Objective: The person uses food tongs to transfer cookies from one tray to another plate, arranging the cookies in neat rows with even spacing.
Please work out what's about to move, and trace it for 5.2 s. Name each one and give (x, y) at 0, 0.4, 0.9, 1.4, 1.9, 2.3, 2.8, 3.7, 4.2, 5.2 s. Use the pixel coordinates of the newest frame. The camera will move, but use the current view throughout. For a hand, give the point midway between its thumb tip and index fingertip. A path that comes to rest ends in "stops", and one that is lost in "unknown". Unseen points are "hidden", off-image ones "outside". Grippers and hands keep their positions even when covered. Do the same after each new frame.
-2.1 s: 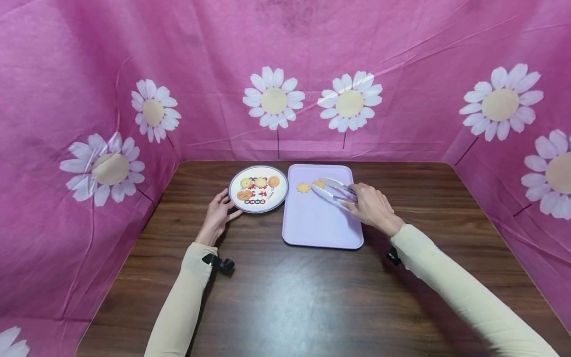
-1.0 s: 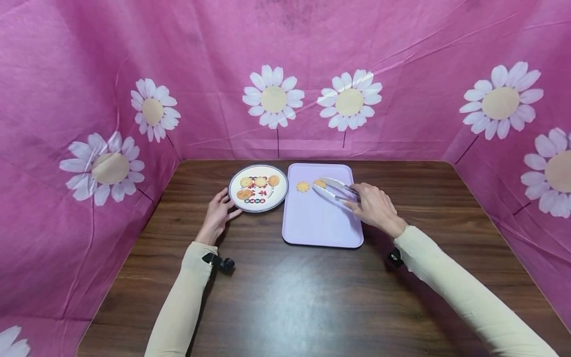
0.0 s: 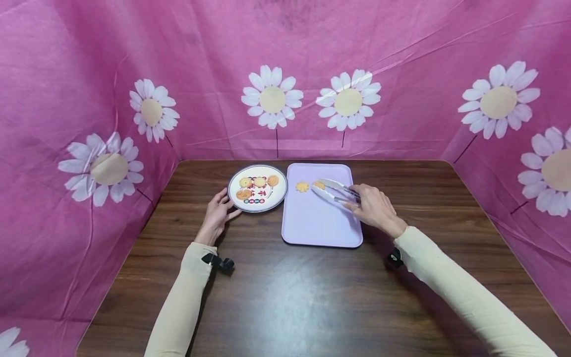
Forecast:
white-tipped metal food tongs: (337, 193) (337, 194) (337, 193) (330, 187) (311, 189) (299, 192) (287, 194) (278, 195) (277, 195) (301, 181)
round golden-brown cookie: (319, 184) (319, 185) (319, 185) (311, 180) (291, 183) (279, 188) (269, 192) (258, 193) stops
right hand: (354, 196) (353, 197) (353, 197) (346, 191) (325, 193) (313, 196) (301, 197) (289, 197) (289, 196) (316, 185)

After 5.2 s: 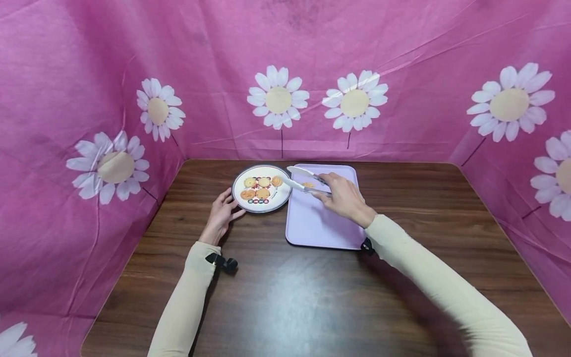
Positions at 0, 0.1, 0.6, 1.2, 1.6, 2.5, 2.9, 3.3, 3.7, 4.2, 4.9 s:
white-tipped metal food tongs: (306, 181) (310, 183) (326, 188) (325, 194) (325, 194) (326, 195) (323, 190) (316, 191) (302, 192) (295, 193) (294, 192)
scalloped yellow cookie: (309, 185) (309, 185) (309, 185) (309, 185) (308, 187) (308, 187) (304, 183) (296, 184) (284, 188) (278, 191) (278, 191)
right hand: (321, 186) (325, 187) (339, 192) (339, 197) (339, 198) (339, 198) (336, 194) (326, 194) (316, 195) (309, 196) (308, 195)

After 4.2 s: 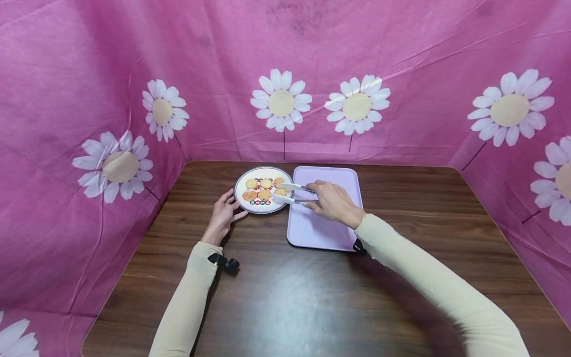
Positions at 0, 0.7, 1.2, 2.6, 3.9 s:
white-tipped metal food tongs: (297, 194) (296, 193) (298, 193) (378, 194) (394, 197)
right hand: (311, 197) (310, 197) (312, 197) (396, 200) (412, 201)

